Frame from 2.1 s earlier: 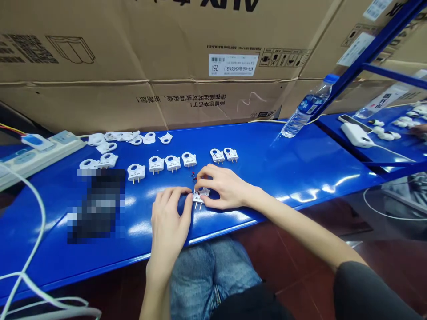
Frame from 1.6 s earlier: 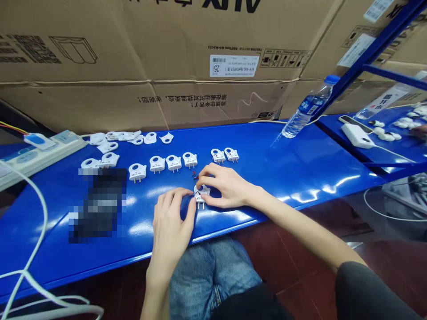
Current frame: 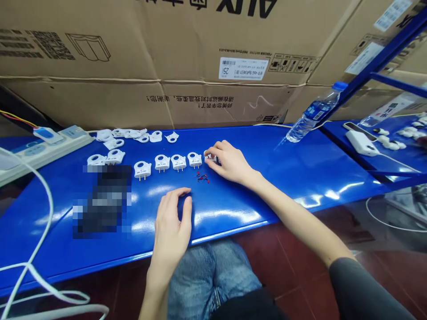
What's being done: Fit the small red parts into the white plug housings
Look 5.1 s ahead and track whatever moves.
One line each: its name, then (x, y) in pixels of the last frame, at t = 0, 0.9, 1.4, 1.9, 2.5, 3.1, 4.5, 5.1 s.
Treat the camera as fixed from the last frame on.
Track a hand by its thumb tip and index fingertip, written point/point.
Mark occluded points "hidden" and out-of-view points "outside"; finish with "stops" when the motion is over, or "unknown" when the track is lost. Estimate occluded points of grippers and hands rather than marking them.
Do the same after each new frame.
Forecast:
white plug housing: (195, 159) (190, 191) (194, 191) (203, 193) stops
small red part: hidden hidden hidden (200, 177) (199, 190) (202, 185) (201, 189) hidden
left hand: (189, 197)/(191, 192) (182, 202)/(182, 189) (191, 201)/(195, 195) (196, 203)/(201, 198) (199, 201)/(194, 191) (200, 201)/(196, 193) (195, 201)/(196, 193) (196, 201)/(196, 191)
right hand: (207, 160)/(206, 156) (198, 195)/(196, 192) (207, 180)/(202, 178) (208, 181)/(200, 179) (199, 192)/(198, 193) (204, 189)/(202, 186) (207, 203)/(206, 197) (206, 200)/(204, 192)

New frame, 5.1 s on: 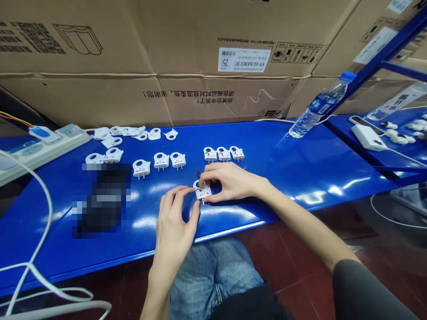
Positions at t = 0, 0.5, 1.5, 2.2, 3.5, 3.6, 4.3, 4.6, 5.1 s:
white plug housing: (202, 190) (202, 190) (202, 190) (199, 168) hidden hidden (194, 157) stops
white plug housing: (177, 159) (177, 159) (177, 159) (177, 159) (174, 161) (172, 161) (189, 186) (189, 185) (193, 190)
left hand: (196, 200)/(196, 190) (198, 200)/(196, 190) (198, 200)/(197, 191) (197, 200)/(192, 187) (193, 200)/(189, 185) (191, 199)/(186, 184) (183, 201)/(183, 193) (190, 199)/(191, 189) (192, 200)/(193, 194)
right hand: (206, 198)/(204, 190) (205, 198)/(202, 191) (205, 199)/(201, 193) (202, 174)/(202, 172) (181, 170)/(175, 167) (183, 172)/(175, 166) (196, 190)/(190, 184) (206, 170)/(202, 170) (206, 172)/(204, 173)

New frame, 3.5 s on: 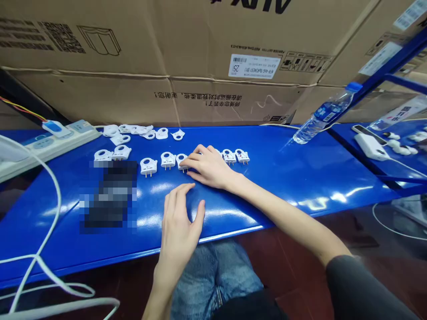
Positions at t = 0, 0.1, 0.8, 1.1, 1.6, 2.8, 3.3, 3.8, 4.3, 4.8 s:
white plug housing: (182, 161) (181, 161) (197, 185) (197, 184) (201, 189) (199, 191) (200, 188) (191, 184) (188, 166) (185, 159)
small red part: hidden hidden hidden hidden (207, 170) (193, 188) hidden hidden hidden hidden
left hand: (200, 200)/(196, 185) (198, 199)/(193, 184) (190, 200)/(190, 192) (197, 199)/(198, 188) (199, 200)/(199, 194) (197, 199)/(189, 186) (200, 200)/(202, 193) (193, 197)/(194, 186) (188, 176)/(191, 169) (183, 168)/(187, 158)
right hand: (188, 170)/(181, 166) (190, 171)/(182, 166) (203, 189)/(197, 184) (212, 170)/(208, 171) (212, 172)/(210, 174) (197, 188)/(193, 189) (202, 175)/(195, 176) (209, 168)/(205, 168) (209, 173)/(203, 173) (207, 174)/(203, 174)

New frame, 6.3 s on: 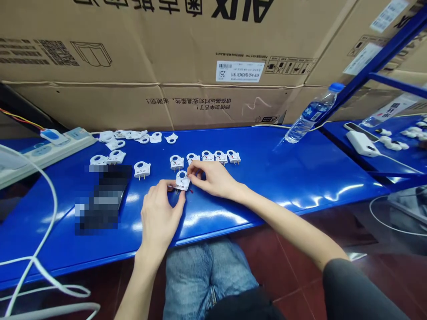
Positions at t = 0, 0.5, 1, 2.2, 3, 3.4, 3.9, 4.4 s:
white plug housing: (182, 181) (186, 185) (187, 186) (162, 181) (162, 173) (159, 169) (160, 165) (160, 165)
left hand: (182, 191)/(178, 186) (185, 193)/(180, 186) (188, 193)/(179, 185) (165, 185)/(163, 184) (163, 177)/(161, 175) (161, 172)/(159, 171) (155, 169)/(153, 165) (148, 184)/(147, 174)
right hand: (191, 176)/(188, 177) (191, 181)/(189, 182) (189, 183)/(190, 183) (196, 193)/(193, 193) (198, 196)/(196, 195) (198, 191)/(193, 192) (194, 184)/(191, 189) (194, 185)/(188, 188)

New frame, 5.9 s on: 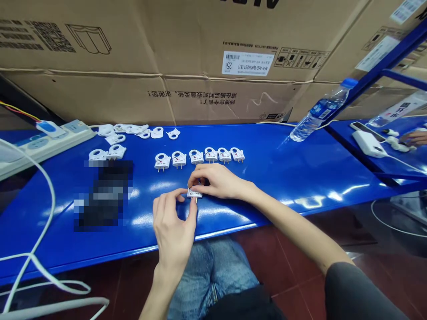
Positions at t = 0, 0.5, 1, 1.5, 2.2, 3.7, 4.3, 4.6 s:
white plug housing: (194, 191) (193, 191) (193, 192) (192, 191) (192, 190) (189, 189) (143, 170) (143, 163)
left hand: (192, 197)/(188, 192) (193, 196)/(187, 193) (194, 197)/(187, 192) (194, 196)/(182, 198) (194, 196)/(181, 195) (192, 200)/(192, 194) (142, 174)/(143, 177) (142, 166)/(145, 166)
right hand: (193, 187)/(191, 188) (193, 186)/(192, 187) (192, 186)/(191, 188) (190, 187)/(190, 189) (188, 188)/(192, 187) (198, 178)/(193, 178) (222, 196)/(216, 183) (209, 206)/(212, 180)

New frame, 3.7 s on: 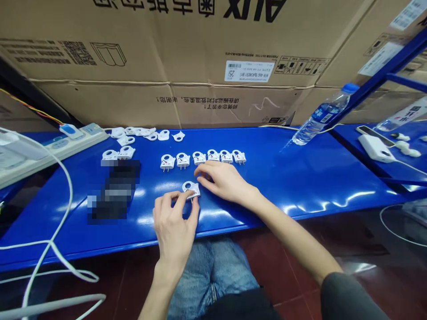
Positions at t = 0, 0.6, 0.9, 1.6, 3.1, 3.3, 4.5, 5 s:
white plug housing: (191, 189) (149, 170) (150, 164) stops
left hand: (193, 199)/(194, 193) (149, 174)/(149, 176) (149, 166)/(151, 167) (198, 205)/(190, 184) (194, 207)/(186, 186) (193, 207)/(187, 185) (132, 186)/(158, 167) (186, 191)/(176, 166)
right hand: (199, 178)/(195, 178) (222, 196)/(217, 184) (209, 206)/(212, 181) (206, 201)/(212, 178) (205, 206)/(210, 181) (204, 205)/(209, 181) (249, 171)/(221, 161) (201, 194)/(208, 163)

